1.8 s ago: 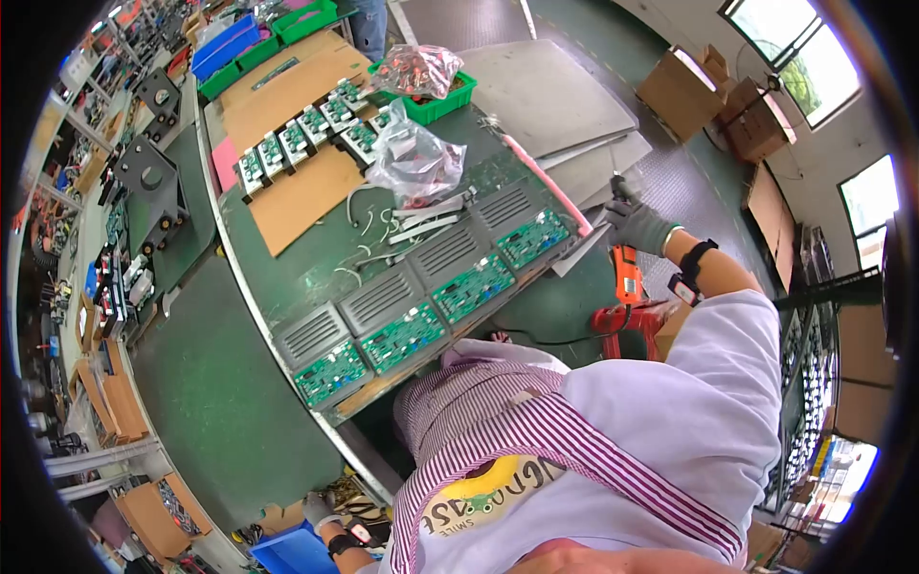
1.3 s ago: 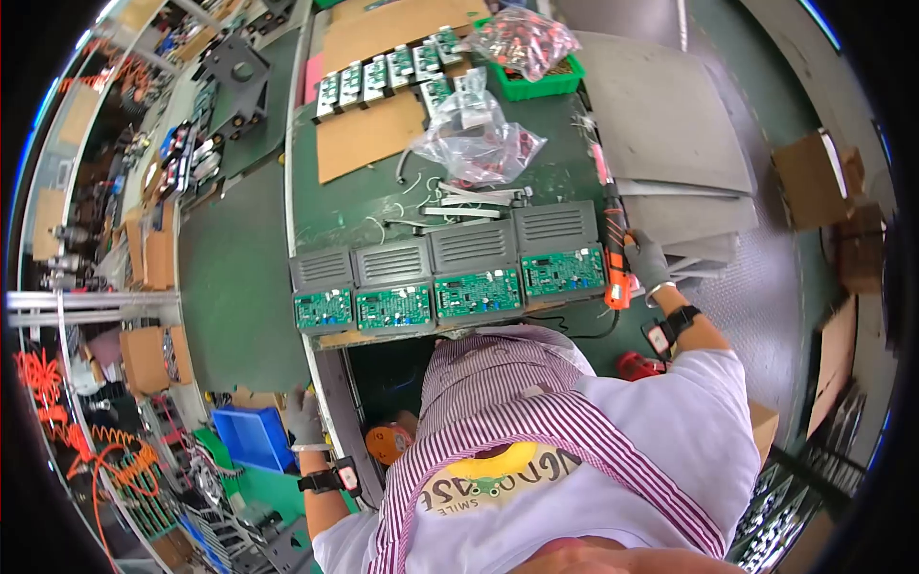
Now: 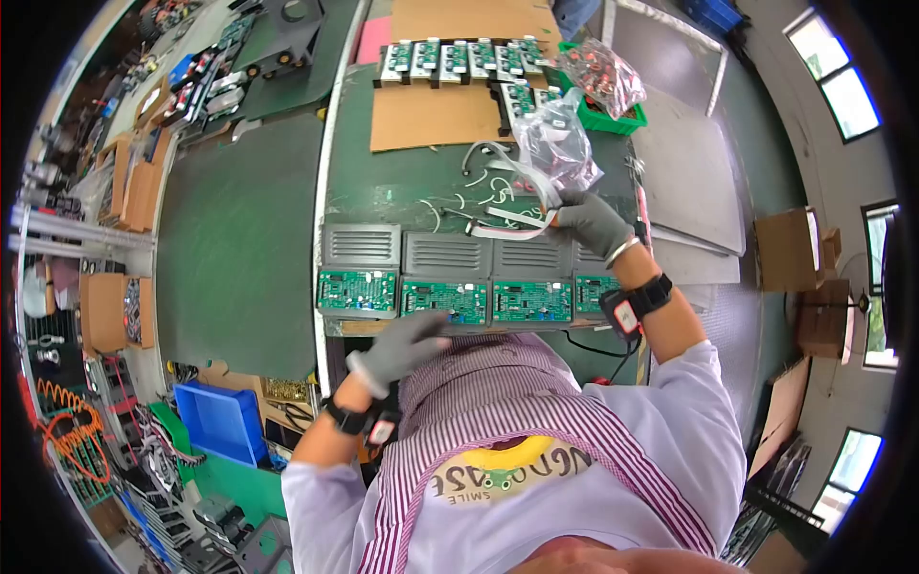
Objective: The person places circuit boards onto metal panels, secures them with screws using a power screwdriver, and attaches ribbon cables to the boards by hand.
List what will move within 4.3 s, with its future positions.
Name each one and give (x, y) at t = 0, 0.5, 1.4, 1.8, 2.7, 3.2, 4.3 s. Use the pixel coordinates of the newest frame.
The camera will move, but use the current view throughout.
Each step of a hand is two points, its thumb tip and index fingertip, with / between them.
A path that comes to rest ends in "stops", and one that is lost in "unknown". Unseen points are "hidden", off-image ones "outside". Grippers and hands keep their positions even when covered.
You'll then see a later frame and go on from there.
white ribbon cable: hidden hidden (318, 228) (327, 235) (337, 233) (340, 240) (340, 240)
white ribbon cable bunch: (514, 230) (368, 263) (287, 305) (253, 323) (252, 307) (232, 291) (242, 261)
left hand: (445, 346)/(444, 318) (385, 251)/(415, 238) (300, 307)/(317, 307) (265, 308)/(278, 306) (269, 301)/(280, 293) (243, 270)/(253, 263) (259, 249)/(274, 243)
right hand: (551, 216)/(541, 205) (444, 282)/(437, 261) (330, 242)/(328, 236) (326, 274)/(327, 262) (337, 278)/(339, 269) (291, 361)/(301, 339) (291, 352)/(297, 338)

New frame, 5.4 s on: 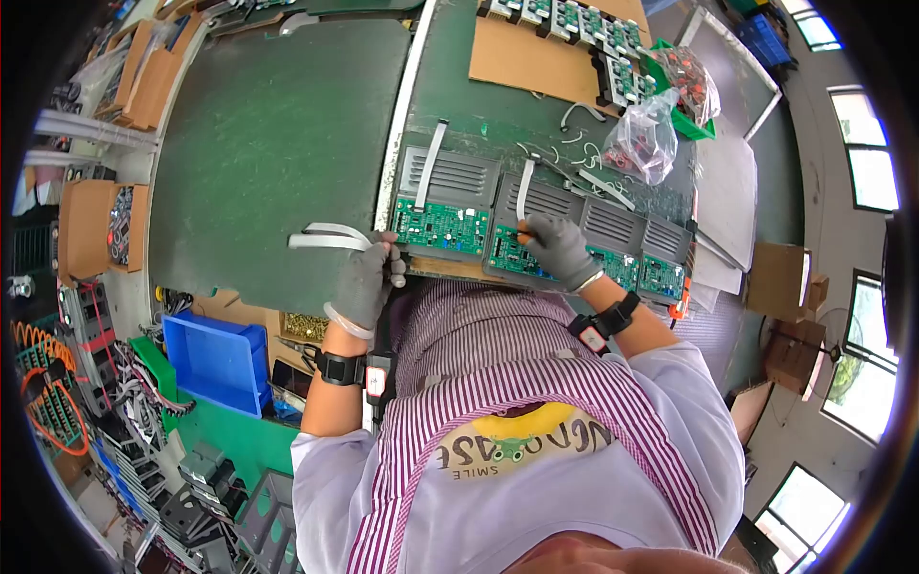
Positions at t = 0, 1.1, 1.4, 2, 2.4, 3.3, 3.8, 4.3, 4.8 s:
white ribbon cable bunch: (333, 237) (480, 204) (496, 213) (524, 230) (540, 236) (542, 235) (539, 211) (551, 211) (656, 200)
left hand: (383, 241)/(395, 239) (510, 250)/(510, 256) (599, 262)/(595, 273) (556, 252)/(560, 251) (568, 269)/(565, 272) (566, 256)/(568, 241) (563, 226)/(566, 222) (570, 229)/(571, 225) (601, 265)/(603, 246)
right hand: (525, 239)/(526, 230) (550, 272)/(547, 255) (612, 275)/(613, 254) (618, 256)/(617, 249) (603, 257)/(603, 251) (607, 256)/(603, 252) (613, 255)/(610, 247) (625, 240)/(625, 221) (693, 220)/(697, 212)

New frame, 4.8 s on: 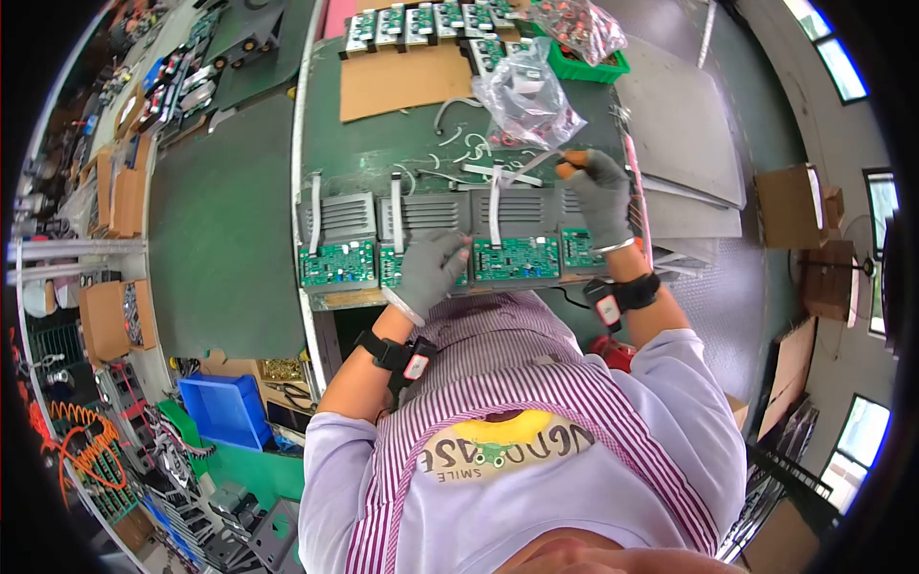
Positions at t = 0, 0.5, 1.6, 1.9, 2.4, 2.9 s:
white ribbon cable: (316, 212) (316, 212) (316, 212) (316, 212) (316, 212) (290, 214)
white ribbon cable: (396, 214) (396, 214) (396, 214) (396, 214) (396, 214) (376, 202)
white ribbon cable bunch: (528, 166) (570, 191) stops
grey metal panel with circuit board: (339, 244) (339, 244) (339, 244) (339, 244) (339, 244) (314, 244)
grey metal panel with circuit board: (424, 237) (424, 237) (424, 237) (424, 237) (424, 237) (402, 228)
left hand: (467, 259)/(469, 238) (490, 282)/(498, 243) (526, 286)/(528, 245) (466, 313)/(464, 295) (320, 299)/(302, 254) (306, 295)/(290, 247)
right hand: (565, 171)/(566, 160) (589, 239)/(589, 236) (561, 279)/(546, 266) (485, 310)/(473, 292) (419, 303)/(401, 249) (399, 274)/(379, 217)

